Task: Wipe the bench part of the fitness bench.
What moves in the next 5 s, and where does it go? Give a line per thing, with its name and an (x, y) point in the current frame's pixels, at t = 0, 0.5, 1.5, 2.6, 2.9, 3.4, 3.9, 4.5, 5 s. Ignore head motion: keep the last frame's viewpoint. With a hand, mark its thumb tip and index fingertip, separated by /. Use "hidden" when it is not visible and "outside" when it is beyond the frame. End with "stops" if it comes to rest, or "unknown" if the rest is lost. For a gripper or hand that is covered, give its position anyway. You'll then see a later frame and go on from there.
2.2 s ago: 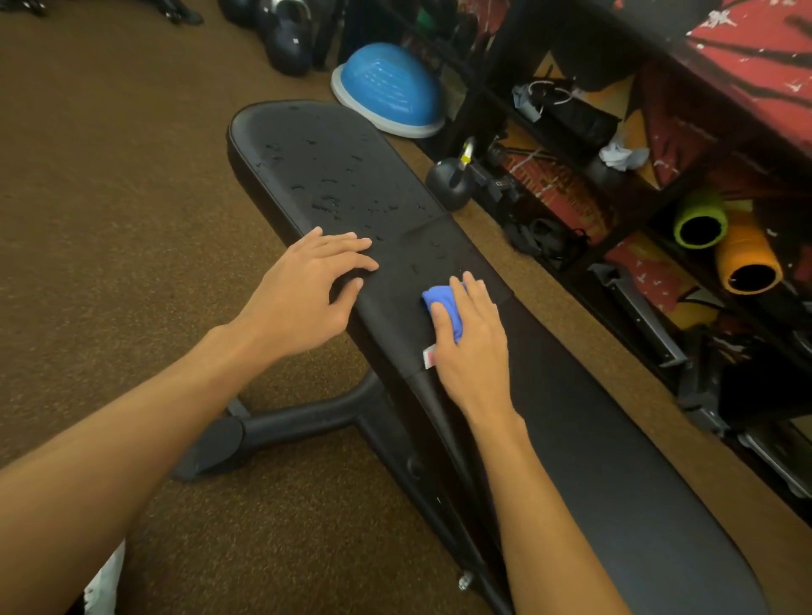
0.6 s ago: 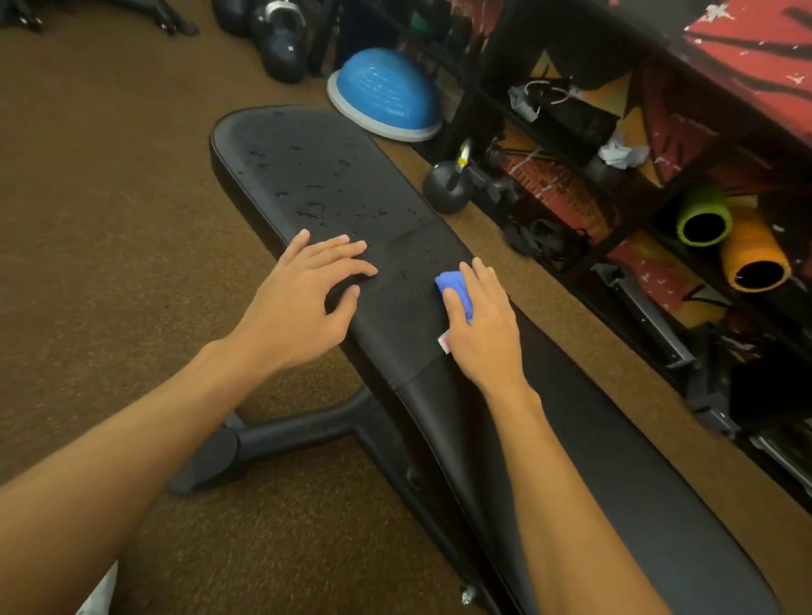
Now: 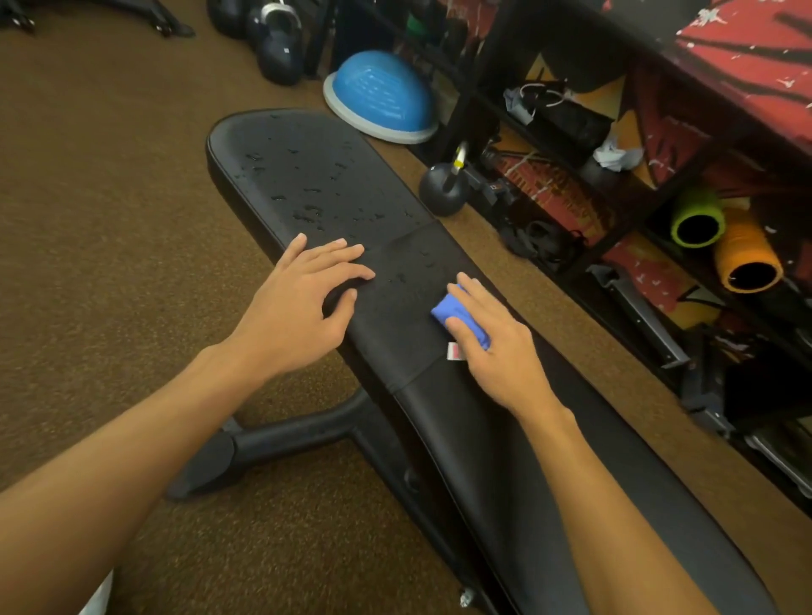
blue cleaning cloth: (459, 318) (474, 287) (431, 293) (460, 281) (429, 306) (495, 274) (461, 237) (456, 237) (448, 219)
right hand: (451, 321)/(452, 283) (465, 288)/(477, 258) (424, 293)/(435, 255) (455, 280)/(470, 254) (423, 309)/(434, 271) (486, 275)/(477, 277) (456, 231)/(447, 240) (449, 220)/(447, 250) (440, 210)/(430, 222)

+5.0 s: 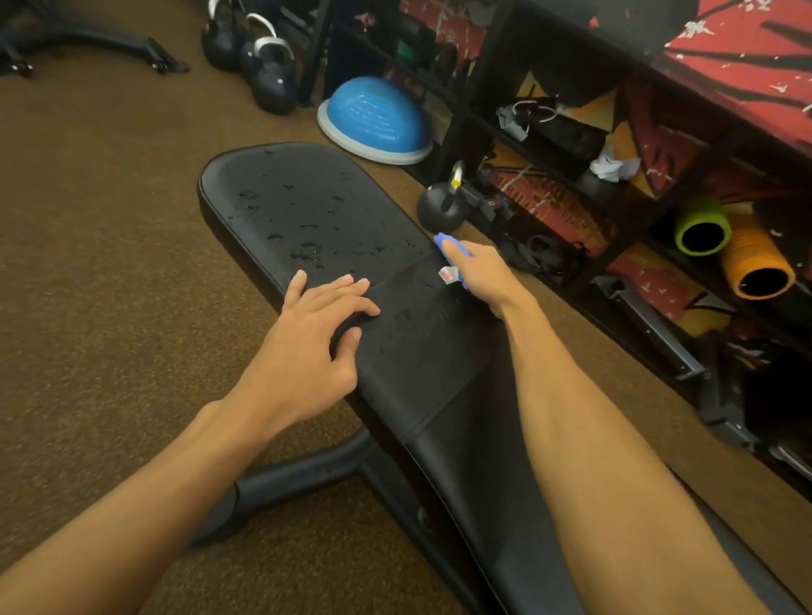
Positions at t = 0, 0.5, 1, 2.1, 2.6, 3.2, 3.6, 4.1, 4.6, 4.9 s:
blue cleaning cloth: (452, 247) (455, 270) (439, 270) (430, 270) (419, 291) (441, 301) (433, 295) (415, 279) (377, 304) (398, 289)
left hand: (354, 336)/(380, 311) (354, 335)/(378, 308) (353, 335)/(377, 309) (353, 332)/(374, 303) (343, 330)/(344, 290) (335, 328)/(345, 289) (330, 329)/(344, 290) (323, 331)/(337, 295) (314, 331)/(328, 300) (300, 335)/(313, 300)
right hand: (443, 238)/(433, 251) (449, 267)/(452, 248) (433, 273)/(445, 245) (423, 268)/(428, 242) (410, 292)/(412, 258) (436, 301)/(440, 266) (427, 294)/(436, 262) (410, 279)/(421, 249) (371, 305)/(372, 266) (391, 286)/(401, 254)

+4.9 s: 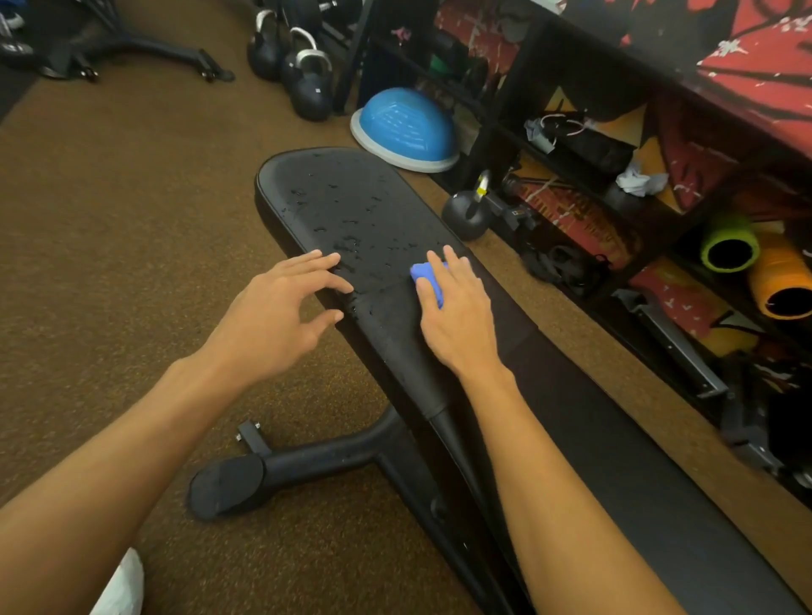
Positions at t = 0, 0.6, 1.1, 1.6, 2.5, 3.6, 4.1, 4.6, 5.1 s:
blue cleaning cloth: (428, 281) (399, 323) (407, 310) (368, 304) (408, 389) (349, 337) (349, 320) (366, 339) (361, 313)
left hand: (340, 316)/(353, 285) (332, 313)/(347, 283) (321, 303)/(342, 276) (312, 300)/(330, 269) (294, 294)/(323, 273) (278, 285)/(306, 248) (323, 324)/(321, 322) (342, 329)/(354, 344) (347, 295)/(338, 310)
right hand: (422, 278)/(432, 250) (394, 325)/(389, 285) (400, 307)/(405, 273) (359, 310)/(366, 270) (395, 401)/(437, 338) (356, 359)/(368, 299) (343, 345)/(373, 281) (392, 356)/(415, 303) (433, 268)/(436, 255)

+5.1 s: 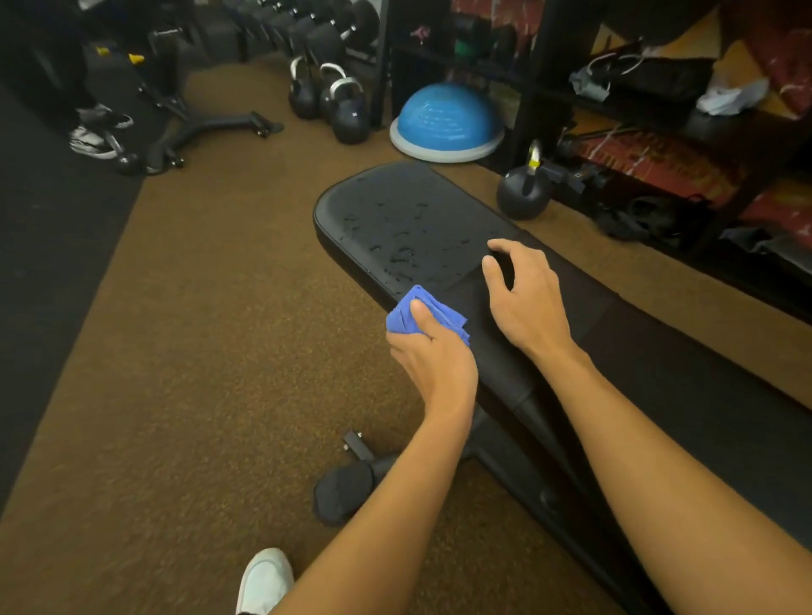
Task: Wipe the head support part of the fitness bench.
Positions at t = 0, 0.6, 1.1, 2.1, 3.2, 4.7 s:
blue cleaning cloth: (428, 317) (393, 289) (363, 263) (339, 245) (398, 286) (396, 286)
left hand: (410, 304)/(406, 318) (378, 278)/(388, 294) (346, 255)/(367, 271) (326, 238)/(340, 244) (400, 279)/(394, 282) (357, 250)/(369, 239)
right hand: (489, 260)/(490, 246) (493, 263)/(488, 251) (494, 263)/(488, 255) (492, 262)/(483, 255) (495, 269)/(488, 265) (380, 303)/(397, 265)

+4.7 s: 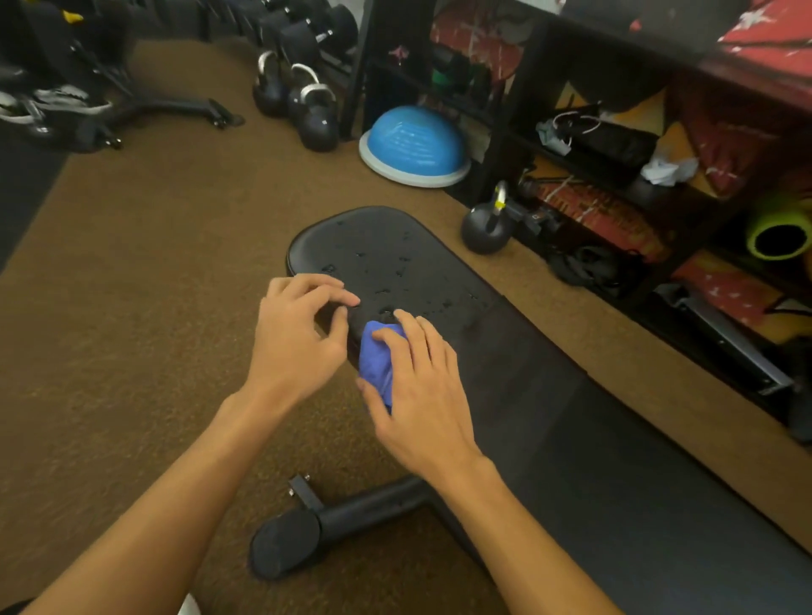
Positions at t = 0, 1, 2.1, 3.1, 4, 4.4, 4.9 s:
blue cleaning cloth: (378, 359) (367, 352) (426, 357) (461, 313) (456, 298) (433, 310) (453, 290)
left hand: (337, 313)/(352, 303) (326, 297)/(337, 284) (321, 286)/(333, 276) (342, 292)/(344, 272) stops
right hand: (361, 378)/(381, 334) (342, 360)/(364, 315) (400, 369)/(408, 324) (450, 309)/(462, 282) (450, 298)/(460, 268) (427, 308)/(438, 276) (449, 291)/(461, 265)

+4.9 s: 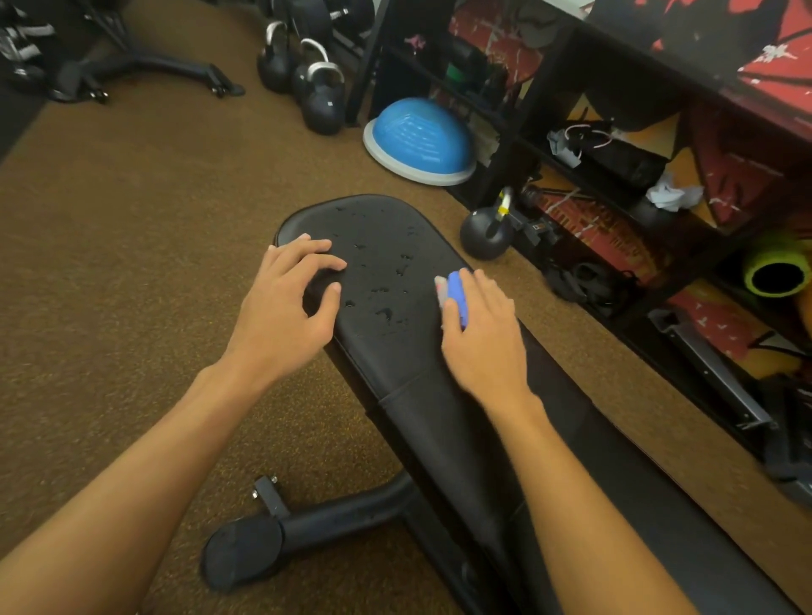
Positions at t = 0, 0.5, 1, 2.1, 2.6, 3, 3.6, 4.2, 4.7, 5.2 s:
blue cleaning cloth: (458, 297) (480, 276) (479, 268) (495, 279) (481, 262) (464, 246) (473, 252) (477, 257) (477, 259) (484, 260)
right hand: (454, 298)/(468, 270) (472, 270)/(469, 290) (464, 249)/(472, 282) (471, 275)/(469, 272) (463, 262)/(461, 268) (447, 246)/(442, 245) (459, 252)/(451, 245) (461, 252)/(449, 251) (466, 245)/(450, 252) (469, 258)/(460, 236)

